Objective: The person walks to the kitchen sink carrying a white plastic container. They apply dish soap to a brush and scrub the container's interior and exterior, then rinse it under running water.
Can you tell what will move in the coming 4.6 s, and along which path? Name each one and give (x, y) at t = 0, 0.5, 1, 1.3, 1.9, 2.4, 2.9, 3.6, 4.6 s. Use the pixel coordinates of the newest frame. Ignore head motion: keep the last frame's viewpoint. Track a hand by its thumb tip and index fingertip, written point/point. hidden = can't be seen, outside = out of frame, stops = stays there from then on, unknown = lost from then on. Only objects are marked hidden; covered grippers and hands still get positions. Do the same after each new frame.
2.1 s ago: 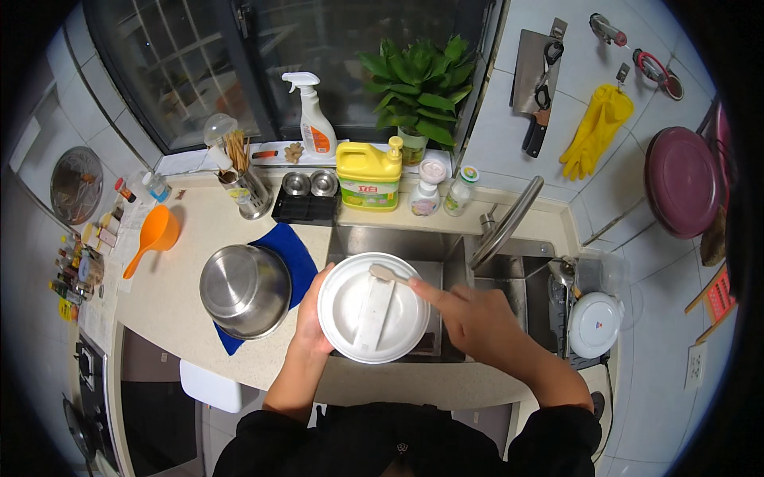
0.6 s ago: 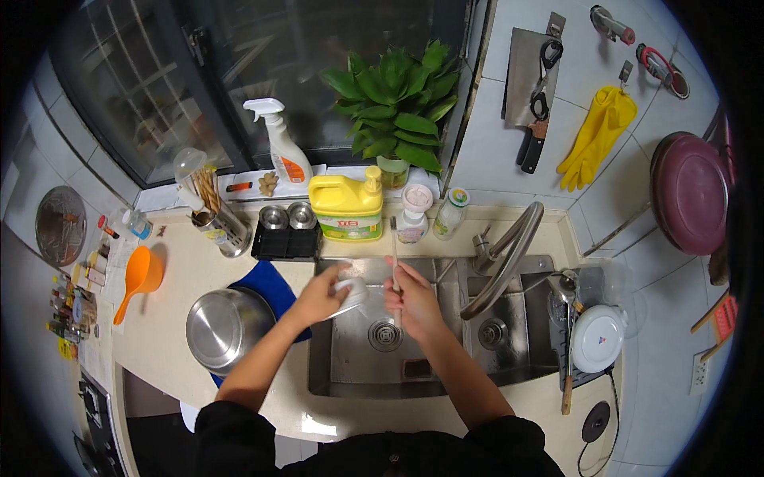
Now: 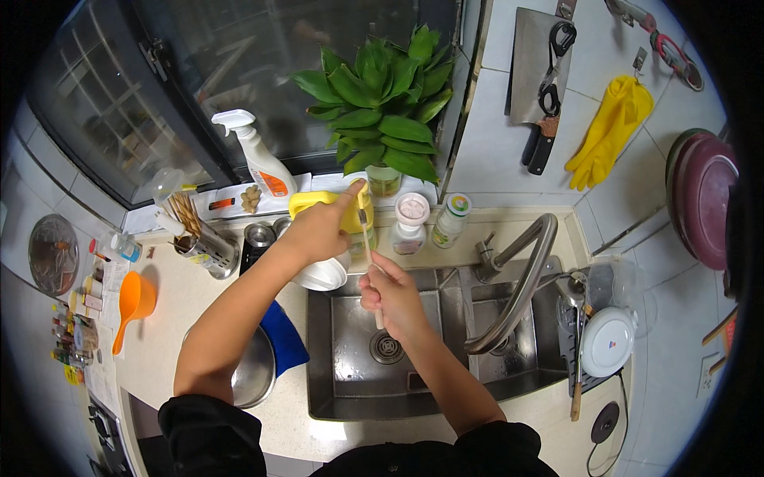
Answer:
white round plastic container lid: (322, 273) (325, 279) (328, 279) (338, 294) (350, 364) (343, 376) (345, 363) (331, 361) (376, 418)
beige toothbrush: (370, 262) (372, 262) (374, 267) (399, 330) (376, 413) (374, 422) (356, 410) (369, 416) (405, 442)
left hand: (342, 239)/(359, 179) (340, 246)/(355, 183) (342, 245)/(355, 184) (320, 253)/(324, 245) (288, 361)/(324, 341) (281, 378)/(316, 351) (281, 372)/(308, 346) (276, 371)/(299, 343) (356, 373)/(380, 378)
right hand: (371, 267)/(367, 250) (373, 266)/(368, 248) (375, 272)/(370, 253) (397, 347)/(383, 328) (414, 442)/(389, 421) (421, 450)/(388, 429) (401, 446)/(370, 418) (407, 442)/(376, 416) (465, 448)/(438, 438)

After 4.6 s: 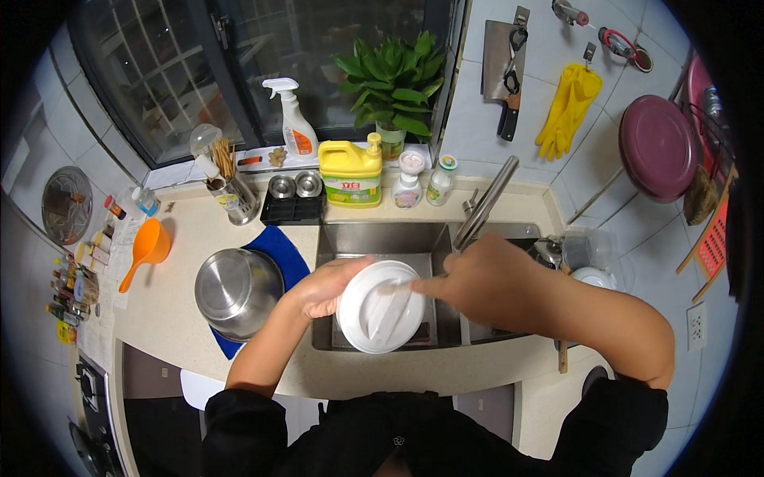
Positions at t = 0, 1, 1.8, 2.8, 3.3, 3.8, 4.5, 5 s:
white round plastic container lid: (381, 306) (376, 303) (347, 255) (336, 245) (328, 238) (351, 252) (370, 281) (361, 282)
beige toothbrush: (411, 286) (402, 284) (380, 289) (370, 289) (379, 270) (397, 286) (404, 275) (404, 251)
left hand: (367, 255)/(386, 270) (362, 254)/(379, 268) (298, 251)/(318, 238) (288, 257)/(305, 239) (280, 249)/(300, 231) (303, 236)/(328, 228) (326, 245)/(353, 243) (301, 256)/(341, 242)
right hand: (461, 292)/(438, 282) (458, 279)/(417, 278) (414, 324)/(389, 289) (405, 324)/(380, 286) (421, 307)/(388, 275) (440, 309)/(409, 276) (447, 299)/(411, 279) (441, 278)/(418, 253)

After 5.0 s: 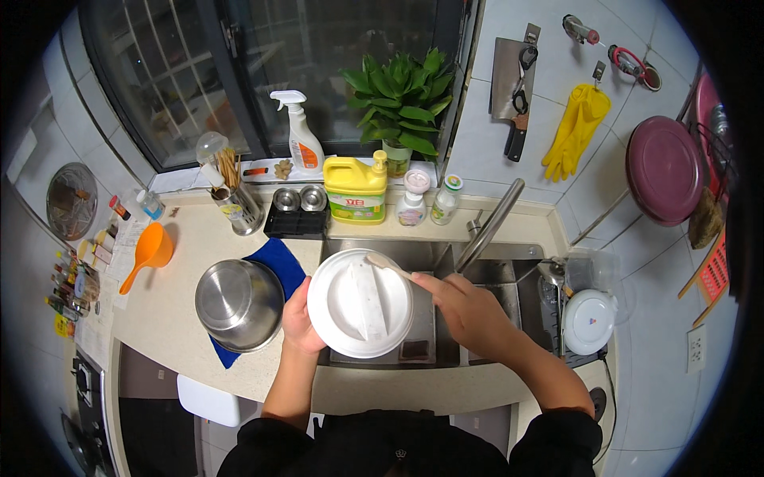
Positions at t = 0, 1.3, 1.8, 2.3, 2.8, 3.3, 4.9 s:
white round plastic container lid: (361, 303) (348, 293) (347, 288) (342, 283) (347, 286) (338, 277) (355, 285)
beige toothbrush: (405, 274) (398, 275) (363, 320) (366, 331) (378, 317) (384, 294) (388, 311)
left hand: (301, 274)/(342, 262) (289, 292)/(324, 270) (294, 287)/(323, 267) (294, 284)/(321, 264) (295, 286)/(323, 265) (303, 291)/(319, 265) (300, 258)/(341, 250)
right hand: (441, 303)/(419, 277) (425, 324)/(397, 296) (404, 346)/(373, 321) (408, 353)/(376, 337) (412, 345)/(386, 320) (423, 336)/(398, 295) (449, 311)/(410, 305)

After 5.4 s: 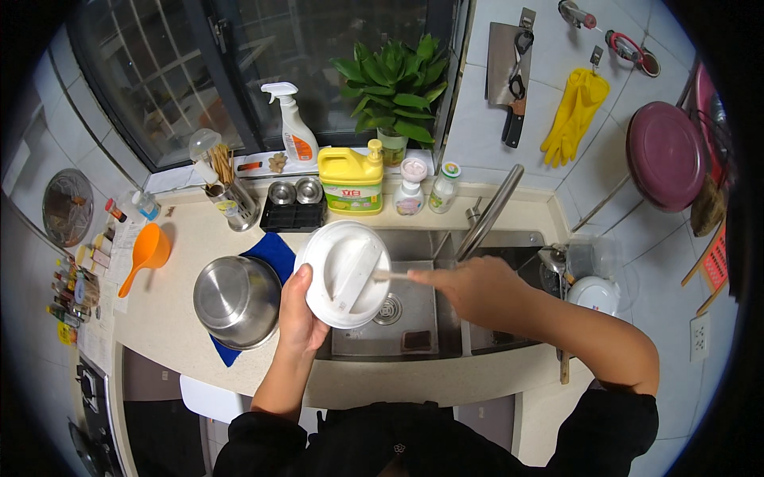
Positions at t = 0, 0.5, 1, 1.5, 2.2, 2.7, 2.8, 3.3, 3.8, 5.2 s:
white round plastic container lid: (344, 274) (344, 275) (343, 290) (348, 290) (347, 298) (341, 294) (344, 294) (336, 280) (318, 265) (343, 272)
beige toothbrush: (406, 275) (394, 295) (410, 275) (381, 300) (384, 305) (397, 290) (390, 296) (392, 277) (370, 311) (391, 268)
left hand: (296, 261)/(324, 245) (297, 256)/(331, 245) (302, 256)/(335, 256) (305, 256)/(339, 256) (298, 261)/(337, 261) (301, 261)/(334, 259) (302, 261)/(335, 260) (293, 262)/(323, 250) (304, 296)/(299, 259) (297, 251)/(330, 243)
right hand: (452, 298)/(415, 280) (439, 307)/(398, 291) (458, 282)/(416, 282) (442, 301)/(395, 298) (443, 297)/(398, 295) (451, 293)/(409, 285) (447, 296)/(407, 286) (437, 302)/(404, 279) (379, 321)/(361, 316) (428, 277)/(404, 268)

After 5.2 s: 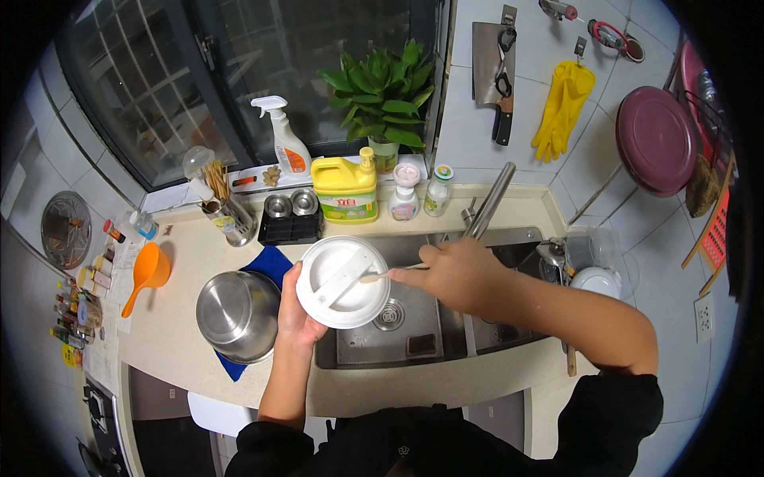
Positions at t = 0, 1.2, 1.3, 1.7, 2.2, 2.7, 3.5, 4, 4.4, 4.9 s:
white round plastic container lid: (343, 281) (338, 285) (336, 284) (337, 273) (355, 274) (360, 277) (364, 268) (375, 268) (363, 284) (361, 286)
beige toothbrush: (389, 274) (351, 320) (375, 283) (367, 305) (387, 295) (389, 295) (394, 284) (400, 278) (384, 298) (380, 313)
left hand: (296, 263)/(328, 254) (284, 278)/(313, 259) (294, 281)/(317, 262) (312, 273)/(329, 266) (310, 267)/(338, 252) (319, 280)/(338, 263) (326, 277)/(339, 262) (335, 276)/(349, 265) (334, 284)/(352, 272) (337, 290)/(361, 282)
right hand: (427, 281)/(402, 274) (402, 336)/(367, 313) (408, 322)/(375, 295) (400, 331)/(376, 303) (418, 320)/(402, 299) (416, 326)/(395, 303) (411, 319)/(399, 292) (417, 310)/(408, 285) (400, 323)/(390, 298) (414, 339)/(385, 317)

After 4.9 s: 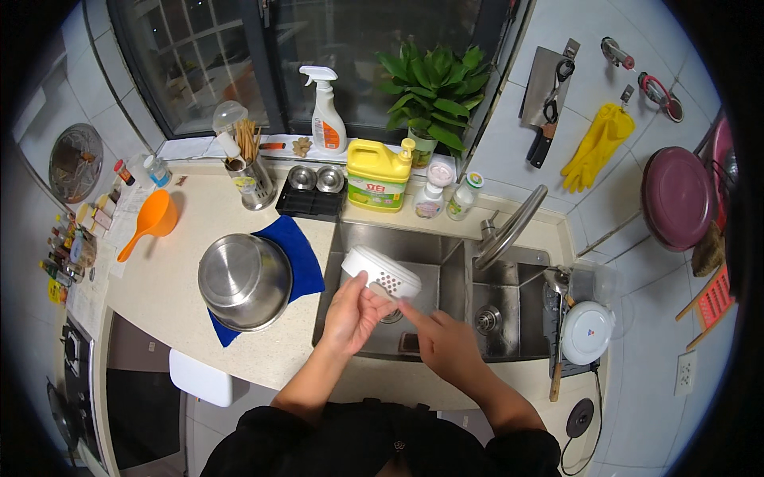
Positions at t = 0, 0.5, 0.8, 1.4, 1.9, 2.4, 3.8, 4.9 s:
white round plastic container lid: (382, 273) (373, 263) (382, 265) (393, 270) (392, 264) (400, 268) (383, 326) (372, 281)
beige toothbrush: (398, 303) (409, 304) (402, 291) (417, 284) (412, 282) (414, 289) (440, 273) (439, 277)
left hand: (358, 272)/(382, 269) (352, 263)/(374, 258) (367, 272)/(387, 264) (368, 271)/(380, 260) (366, 274)/(378, 263) (356, 269)/(372, 258) (370, 327)/(375, 295) (340, 297)/(326, 271)
right hand: (425, 334)/(403, 307) (433, 332)/(412, 302) (430, 317)/(413, 289) (432, 325)/(426, 295) (420, 326)/(418, 294) (437, 323)/(426, 293) (437, 320)/(431, 282) (438, 304)/(437, 270)

